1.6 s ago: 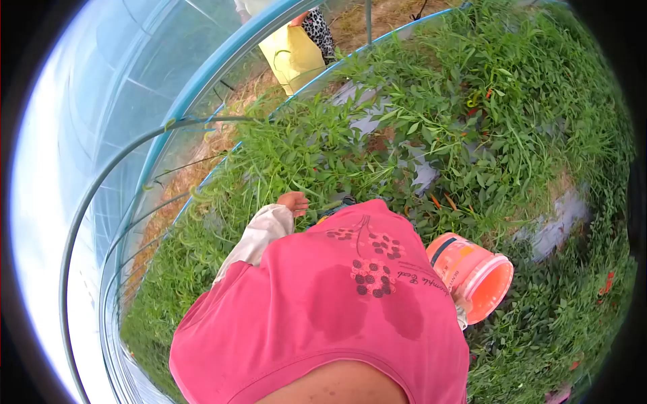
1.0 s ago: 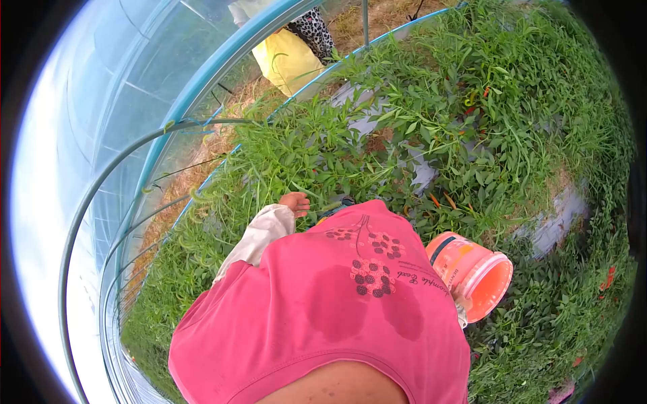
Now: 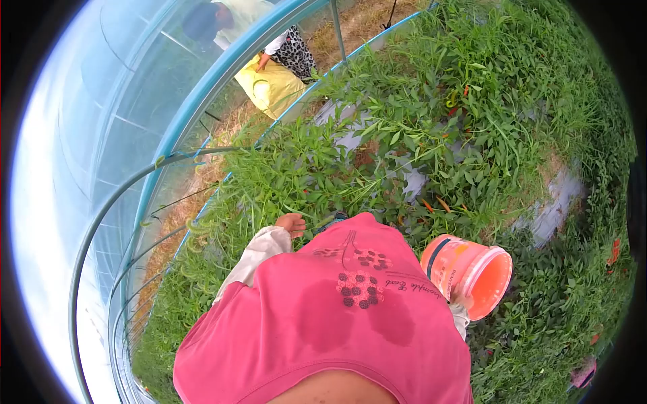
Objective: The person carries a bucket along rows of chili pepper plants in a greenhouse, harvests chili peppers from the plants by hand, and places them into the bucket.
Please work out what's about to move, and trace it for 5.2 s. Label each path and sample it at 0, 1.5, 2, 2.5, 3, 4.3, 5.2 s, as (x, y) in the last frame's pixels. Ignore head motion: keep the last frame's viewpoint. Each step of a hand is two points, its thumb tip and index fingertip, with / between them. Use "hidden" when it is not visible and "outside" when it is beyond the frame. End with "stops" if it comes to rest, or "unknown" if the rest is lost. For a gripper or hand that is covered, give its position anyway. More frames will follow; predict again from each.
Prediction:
left hand: (298, 215)/(300, 215) (302, 214)/(304, 213) (304, 214)/(306, 213) (305, 214)/(307, 214) (306, 212)/(307, 212) (305, 211)/(306, 210) (308, 207)/(310, 207)

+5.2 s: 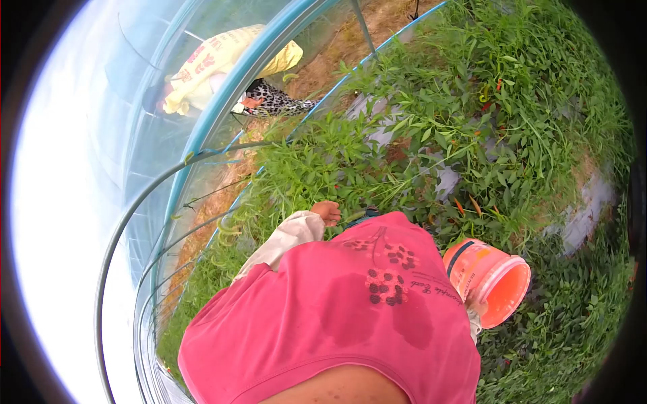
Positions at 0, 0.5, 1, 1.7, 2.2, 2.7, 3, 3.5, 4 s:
orange plastic bucket: (487, 282) (491, 282) (493, 292) (449, 356) (403, 353) (460, 360) (561, 315) (616, 271) hidden
left hand: (335, 205)/(337, 204) (341, 201)/(341, 198) (355, 183)/(355, 182) (365, 156)/(366, 156) (372, 159)/(371, 160) (428, 145)/(426, 147) (508, 174)/(504, 174) (536, 184)/(529, 182) (567, 178)/(564, 179)
right hand: (484, 296)/(484, 289) (485, 298)/(486, 291) (479, 317)/(482, 310) (427, 368)/(431, 362) (390, 355)/(393, 356) (450, 360)/(453, 358) (545, 333)/(545, 328) (601, 308)/(601, 303) unknown

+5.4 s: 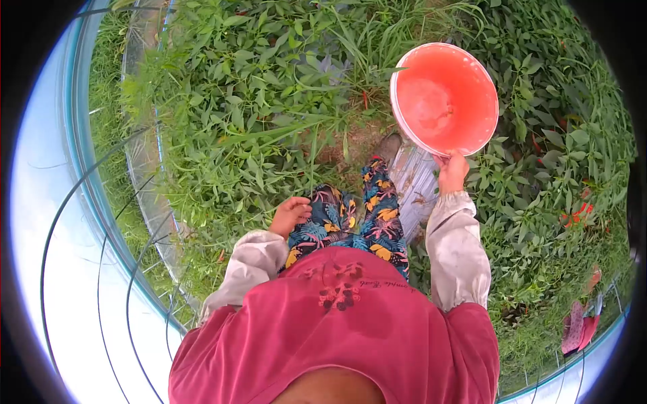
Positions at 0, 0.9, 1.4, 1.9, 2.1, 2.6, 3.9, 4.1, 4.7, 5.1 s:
red chili pepper: hidden hidden (258, 118) (258, 118) (258, 118) (258, 118) (285, 108) (323, 103) (310, 144) (310, 141)
left hand: (305, 208)/(307, 203) (268, 77)/(271, 73) (272, 137)/(277, 135) (251, 132)/(257, 128) (256, 133)/(262, 129) (251, 140)/(252, 134) (240, 111)/(238, 106) (212, 99)/(218, 98) (227, 97)/(228, 96) (221, 94)/(224, 94)
right hand: (448, 150)/(449, 145) (433, 159)/(435, 158) (326, 120)/(327, 114) (291, 128)/(292, 126) (284, 131)/(286, 129) (263, 122)/(263, 120) (295, 92)/(293, 95) (316, 83)/(310, 85) (313, 121)/(310, 125) (312, 119)/(309, 122)

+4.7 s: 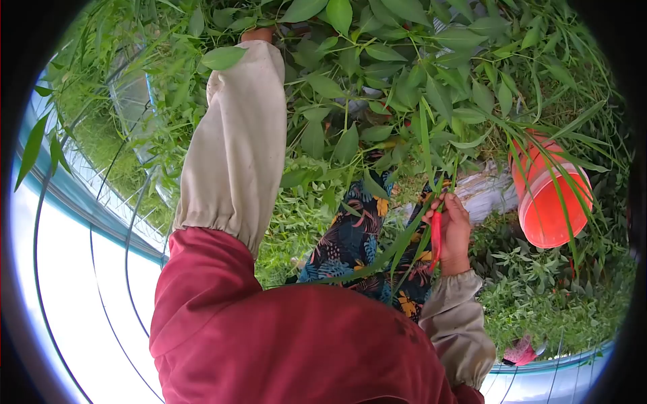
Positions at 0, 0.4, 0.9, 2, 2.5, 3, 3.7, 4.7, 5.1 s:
red chili pepper: (436, 237) (437, 232) (435, 239) (537, 260) (569, 194) stops
red chili pepper: hidden hidden hidden hidden (417, 122) (417, 122) (382, 116) (473, 165) (533, 170)
left hand: (273, 34)/(273, 31) (263, 32)/(270, 31) (264, 38)/(265, 46) (493, 154)/(502, 133) (375, 158)/(379, 154) (356, 174)/(362, 171) (349, 175)/(365, 159) (369, 166)/(378, 159) (303, 170)/(314, 164)
right hand: (451, 196)/(444, 198) (451, 191)/(444, 192) (451, 200)/(443, 201) (539, 253)/(544, 248) (517, 226)/(521, 218) (416, 137)/(413, 134) (385, 145)/(388, 153) (483, 227)/(479, 228) (529, 265)/(527, 256)

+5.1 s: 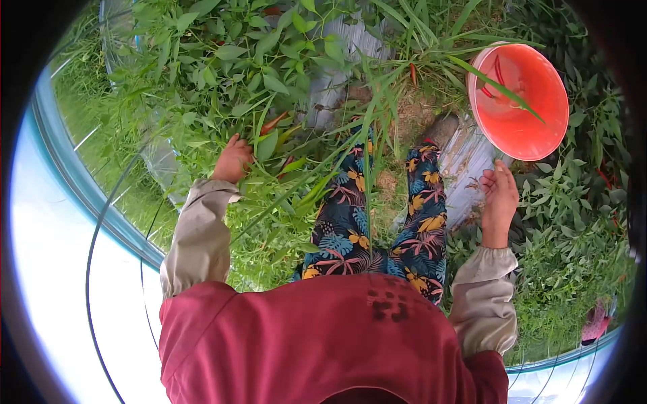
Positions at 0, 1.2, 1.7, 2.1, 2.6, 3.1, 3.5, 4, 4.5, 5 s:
red chili pepper: hidden outside outside outside outside outside outside (507, 151) hidden hidden
left hand: (251, 163)/(258, 158) (229, 14)/(226, 4) (179, 11)/(185, 9) outside outside outside (186, 12)/(191, 13) (338, 11)/(343, 11) (241, 11)/(243, 13) (229, 5)/(229, 5)
right hand: (499, 169)/(495, 162) (328, 109)/(328, 102) (376, 100)/(375, 94) (365, 106)/(365, 102) (333, 104)/(334, 100) (358, 109)/(357, 106) (400, 111)/(395, 103) (515, 132)/(504, 124) (444, 99)/(433, 98) (398, 71)/(391, 71)

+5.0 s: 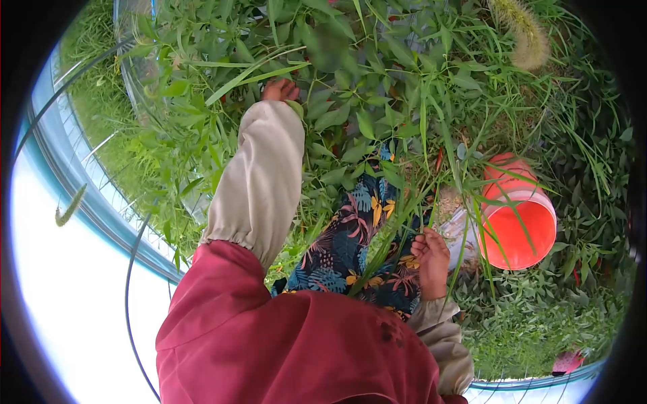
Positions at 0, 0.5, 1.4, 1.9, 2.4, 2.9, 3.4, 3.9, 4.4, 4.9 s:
red chili pepper: hidden (289, 101) (437, 253) (513, 263) hidden hidden hidden hidden hidden hidden
red chili pepper: hidden hidden hidden (344, 53) (343, 67) (342, 80) (340, 93) (347, 62) (356, 22) hidden
left hand: (281, 81)/(279, 78) (281, 79)/(278, 77) (437, 275)/(454, 241) (339, 72)/(337, 70) (347, 58)/(348, 64) (342, 74)/(341, 76) (344, 83)/(342, 79) (343, 85)/(339, 72) outside (307, 4)/(304, 2)
right hand: (431, 236)/(426, 230) (434, 240)/(429, 236) (458, 250)/(450, 240) (514, 280)/(508, 271) (442, 244)/(436, 239) (447, 241)/(441, 236) (441, 244)/(436, 239) (441, 245)/(437, 240) (446, 239)/(442, 234) (439, 225)/(434, 221)

